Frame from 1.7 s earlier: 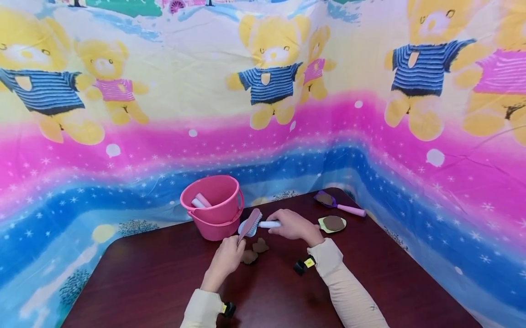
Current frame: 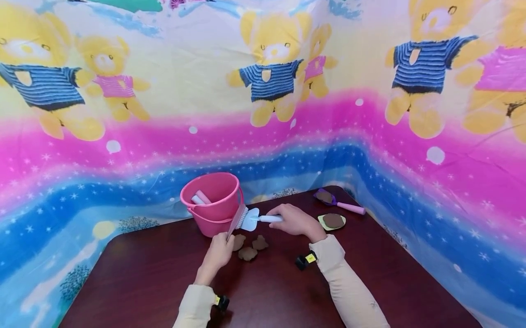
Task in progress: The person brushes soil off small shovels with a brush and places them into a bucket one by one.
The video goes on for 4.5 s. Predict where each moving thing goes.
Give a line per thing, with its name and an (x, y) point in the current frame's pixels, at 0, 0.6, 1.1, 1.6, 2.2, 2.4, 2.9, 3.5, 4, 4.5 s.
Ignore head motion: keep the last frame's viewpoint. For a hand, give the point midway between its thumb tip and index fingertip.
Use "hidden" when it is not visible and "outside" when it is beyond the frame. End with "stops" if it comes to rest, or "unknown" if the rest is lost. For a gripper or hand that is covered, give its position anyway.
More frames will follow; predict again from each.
pink brush: (237, 219) (250, 220) (242, 220) (235, 221) (234, 224) (234, 225) (236, 227) (238, 228) (236, 231) (238, 234)
light blue shovel: (260, 219) (259, 221) (259, 220) (261, 218) (261, 200) (254, 189) (232, 177) (226, 186) hidden hidden
left hand: (233, 242) (244, 243) (238, 243) (230, 244) (228, 246) (228, 247) (228, 248) (231, 248) stops
right hand: (270, 224) (268, 227) (270, 225) (273, 223) (272, 206) (264, 197) (240, 182) (232, 187) (228, 190) (224, 193)

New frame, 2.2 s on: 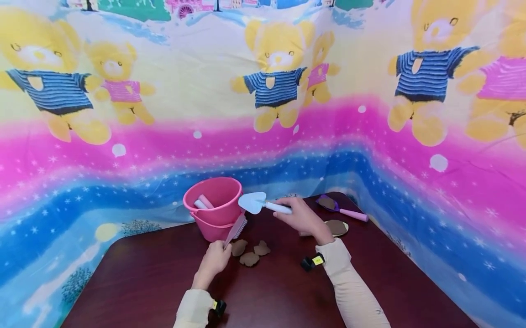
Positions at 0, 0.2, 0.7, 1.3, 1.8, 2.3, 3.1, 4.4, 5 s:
pink brush: (237, 229) (237, 229) (238, 231) (240, 233) (239, 235) (240, 238) (243, 235) stops
light blue shovel: (264, 204) (257, 194) (235, 181) (229, 190) hidden hidden (231, 195) stops
green shovel with wooden handle: (330, 230) (330, 230) (330, 230) (330, 230) (330, 230) (330, 230) (330, 230) (315, 222) (316, 222)
flat oval soil clump: (335, 227) (335, 227) (335, 227) (335, 227) (335, 227) (335, 227) (335, 227) hidden (315, 218)
left hand: (230, 251) (230, 251) (230, 252) (233, 253) (234, 253) (237, 255) (237, 254) (241, 253) (242, 252)
right hand: (275, 211) (267, 202) (243, 186) (235, 191) (230, 194) (227, 197) (260, 170) (319, 231) (323, 237)

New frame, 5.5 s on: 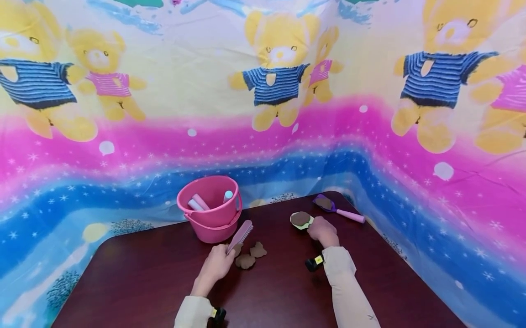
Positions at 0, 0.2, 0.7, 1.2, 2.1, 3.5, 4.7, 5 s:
pink brush: (240, 235) (240, 235) (240, 232) (245, 230) (256, 238) (233, 231) (256, 237) (250, 235)
green shovel with wooden handle: (307, 224) (304, 222) (286, 227) (264, 238) (259, 248) (255, 245) (254, 244) (257, 242)
flat oval soil clump: (301, 219) (298, 218) (278, 222) (258, 234) (245, 241) hidden hidden hidden
left hand: (234, 256) (235, 256) (236, 254) (240, 253) (247, 259) (226, 253) (249, 259) (242, 258)
right hand: (316, 232) (313, 230) (296, 234) (277, 243) (272, 248) (273, 249) (272, 246) (275, 244)

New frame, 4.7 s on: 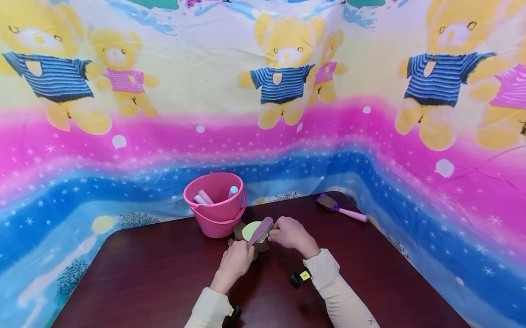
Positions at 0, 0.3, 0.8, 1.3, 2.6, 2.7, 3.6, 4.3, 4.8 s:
pink brush: (260, 231) (254, 230) (242, 229) (240, 225) (255, 230) (253, 230) (242, 226) (257, 229) (251, 230)
left hand: (253, 253) (246, 252) (236, 250) (235, 246) (248, 252) (246, 252) (234, 248) (249, 250) (244, 251)

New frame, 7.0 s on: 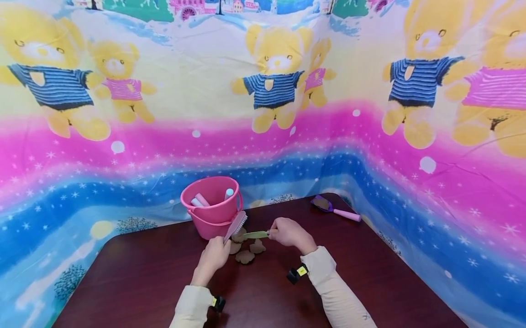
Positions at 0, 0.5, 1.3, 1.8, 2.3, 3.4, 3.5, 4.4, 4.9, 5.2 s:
pink brush: (236, 225) (239, 224) (249, 226) (251, 229) (247, 229) (240, 226) (242, 225) (247, 231) (238, 231) (236, 230)
left hand: (229, 247) (232, 246) (244, 247) (246, 250) (241, 250) (234, 248) (236, 248) (240, 252) (232, 252) (230, 251)

